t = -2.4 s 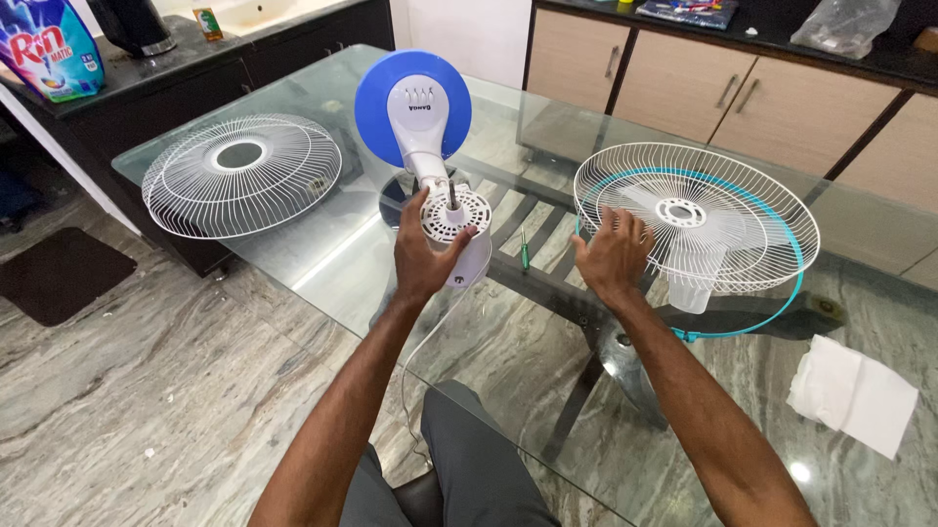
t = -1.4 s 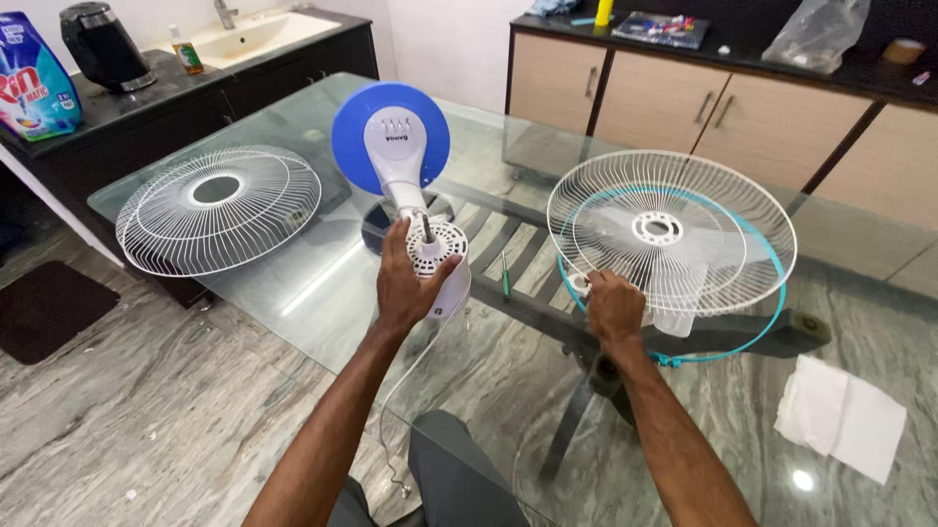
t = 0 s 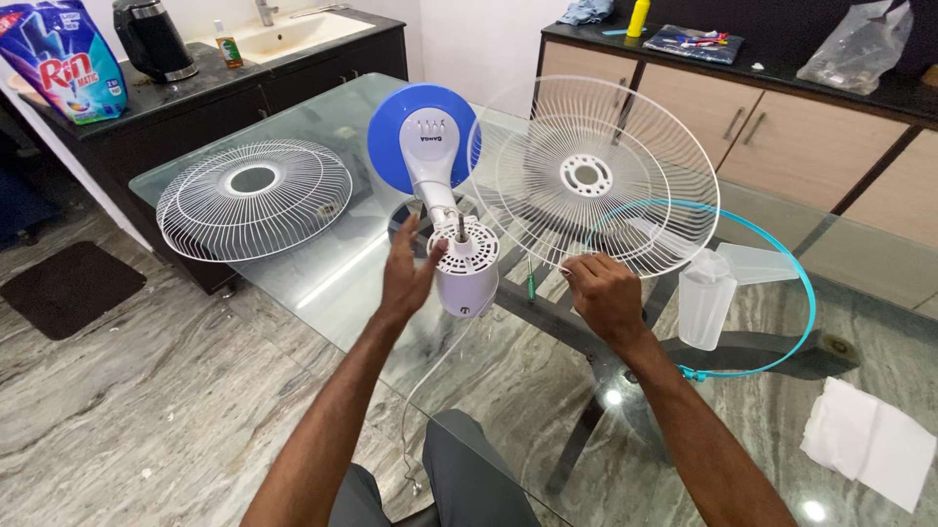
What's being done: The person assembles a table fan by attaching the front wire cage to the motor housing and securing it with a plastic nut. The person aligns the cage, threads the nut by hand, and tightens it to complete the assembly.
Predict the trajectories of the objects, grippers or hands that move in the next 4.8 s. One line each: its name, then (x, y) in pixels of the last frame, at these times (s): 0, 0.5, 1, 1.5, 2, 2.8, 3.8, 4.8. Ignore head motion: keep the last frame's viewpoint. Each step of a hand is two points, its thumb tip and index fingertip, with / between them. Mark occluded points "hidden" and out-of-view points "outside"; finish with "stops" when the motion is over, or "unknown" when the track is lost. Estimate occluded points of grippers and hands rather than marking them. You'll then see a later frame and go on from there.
white wire fan cage with perforated hub: (589, 176) (520, 146) (482, 197) (464, 213) (454, 218) (452, 243) stops
left hand: (447, 241)/(413, 213) (390, 196)/(396, 185) (352, 225)/(361, 202) (330, 237)/(341, 223) (310, 240)/(320, 225) (318, 251)/(321, 243) (323, 245)/(329, 240) (324, 243)/(334, 242)
right hand: (562, 273)/(566, 266) (520, 281)/(521, 280) (560, 209)/(582, 177) (588, 208)/(613, 167) (582, 210)/(613, 166) (565, 237)/(595, 199) (573, 246)/(605, 210) (575, 246)/(609, 216)

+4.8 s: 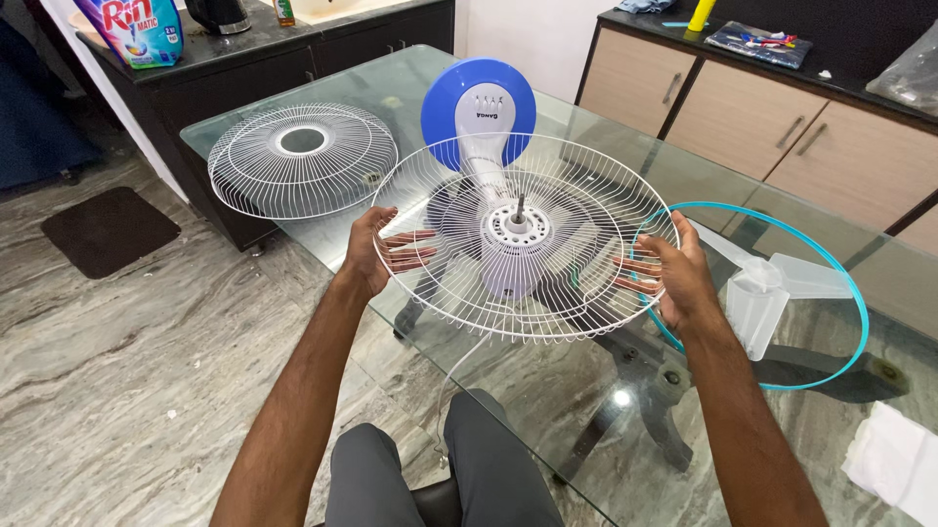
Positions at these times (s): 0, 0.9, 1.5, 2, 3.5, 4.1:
left hand: (387, 211)/(390, 211) (392, 204)/(390, 207) (479, 227)/(481, 199) (500, 247)/(509, 226) (521, 234)/(506, 213) (517, 235)/(499, 224)
right hand: (643, 241)/(678, 214) (625, 240)/(678, 211) (529, 249)/(528, 209) (530, 251)/(530, 218) (548, 236)/(551, 205) (721, 268)/(769, 259)

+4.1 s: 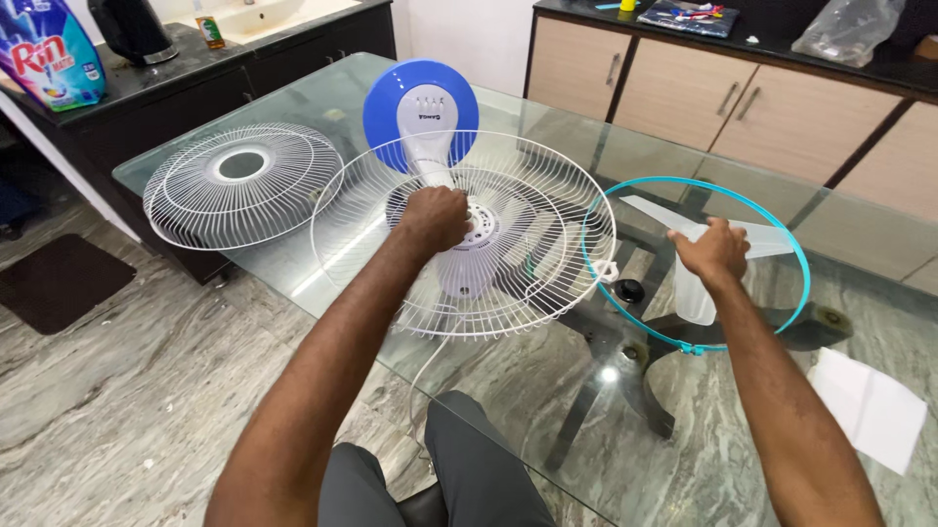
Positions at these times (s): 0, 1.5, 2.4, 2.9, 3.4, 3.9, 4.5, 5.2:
translucent three-blade fan propeller: (702, 240) (716, 219) (693, 243) (682, 242) stops
white plastic nut: (605, 271) (605, 271) (605, 271) (623, 219) (645, 153) (471, 188) (460, 212) (461, 209)
left hand: (467, 229)/(448, 220) (446, 248)/(428, 228) (459, 241)/(448, 216) (458, 242)/(445, 222) (473, 254)/(452, 220) (477, 254)/(452, 216) (473, 258)/(444, 204) (477, 259)/(445, 216)
right hand: (667, 237)/(710, 223) (734, 237)/(741, 229) (684, 257)/(704, 250) (603, 278)/(598, 257) (630, 160)/(648, 139) (468, 209)/(454, 179) (469, 229)/(452, 174) (468, 230)/(456, 168)

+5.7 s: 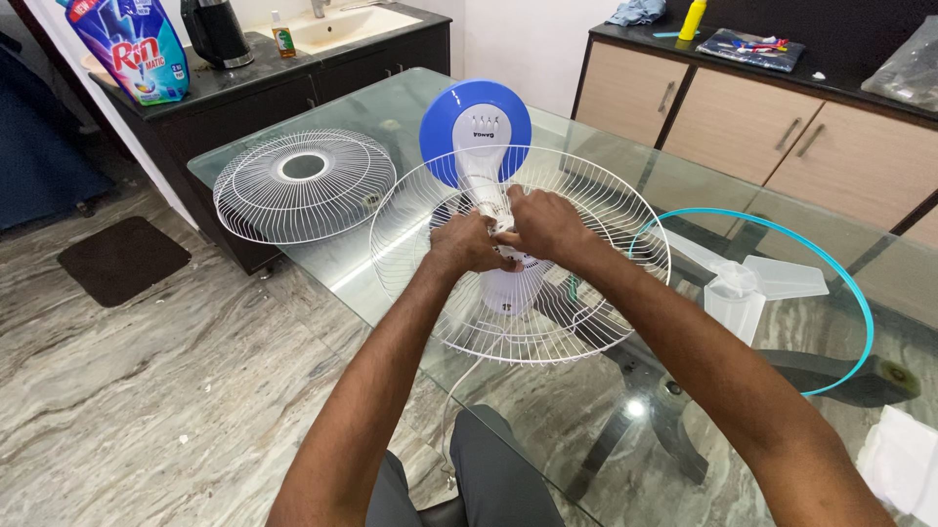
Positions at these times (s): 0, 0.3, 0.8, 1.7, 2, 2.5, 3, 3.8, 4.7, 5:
right hand: (498, 245)/(517, 197) (501, 232)/(503, 200) (512, 243)/(510, 210) (515, 254)/(511, 201) (501, 250)/(516, 204) (506, 253)/(510, 204) (511, 223)/(522, 204) (514, 223)/(515, 216) (542, 231)/(537, 205) (534, 237)/(517, 203)

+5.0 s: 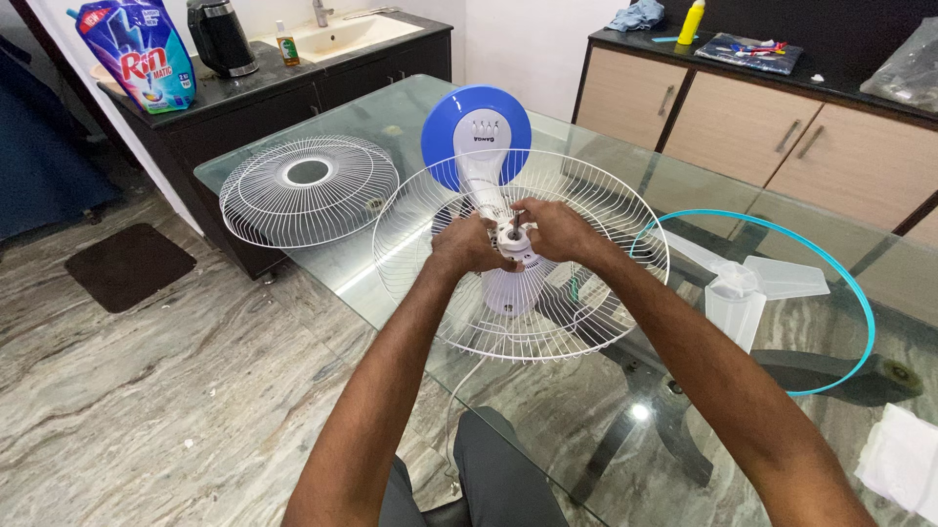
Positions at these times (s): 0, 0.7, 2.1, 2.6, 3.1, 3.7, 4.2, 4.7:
left hand: (521, 280)/(493, 232) (521, 278)/(492, 230) (521, 279)/(493, 230) (522, 279)/(493, 232) (515, 269)/(495, 235) (507, 261)/(499, 238) (499, 271)/(487, 218) (476, 251)/(464, 225)
right hand: (535, 239)/(518, 206) (536, 242)/(524, 209) (540, 246)/(532, 216) (536, 244)/(529, 209) (532, 252)/(526, 213) (535, 245)/(526, 208) (544, 263)/(537, 215) (562, 258)/(562, 217)

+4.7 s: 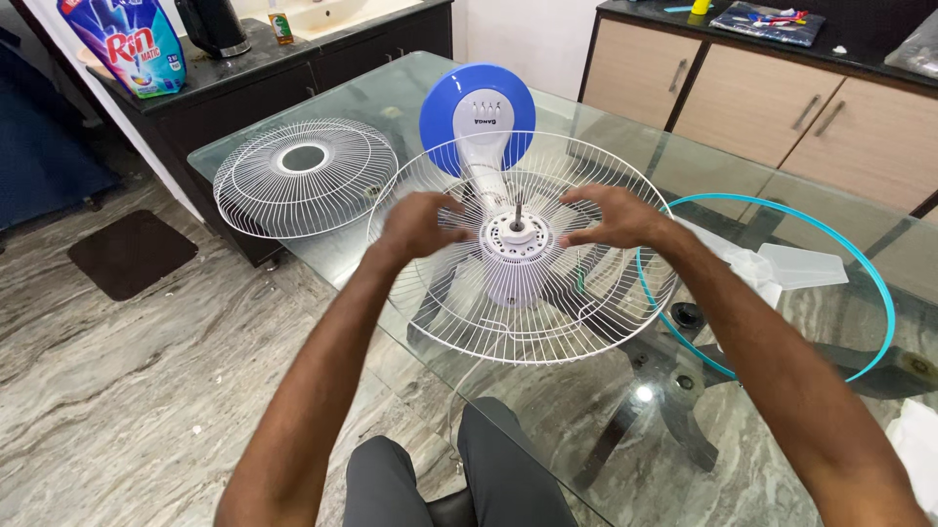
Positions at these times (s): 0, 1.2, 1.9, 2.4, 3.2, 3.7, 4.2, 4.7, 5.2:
left hand: (473, 241)/(460, 213) (510, 259)/(500, 221) (496, 232)/(499, 220) (504, 250)/(500, 223) (507, 255)/(495, 221) (494, 234)/(498, 220) (506, 256)/(498, 224) (497, 239)/(500, 220) (508, 256)/(496, 220)
right hand: (563, 249)/(564, 204) (531, 256)/(541, 232) (530, 258)/(532, 227) (530, 256)/(535, 217) (533, 258)/(547, 237) (530, 258)/(529, 222) (532, 259)/(543, 234) (531, 258)/(528, 213) (532, 259)/(543, 236)

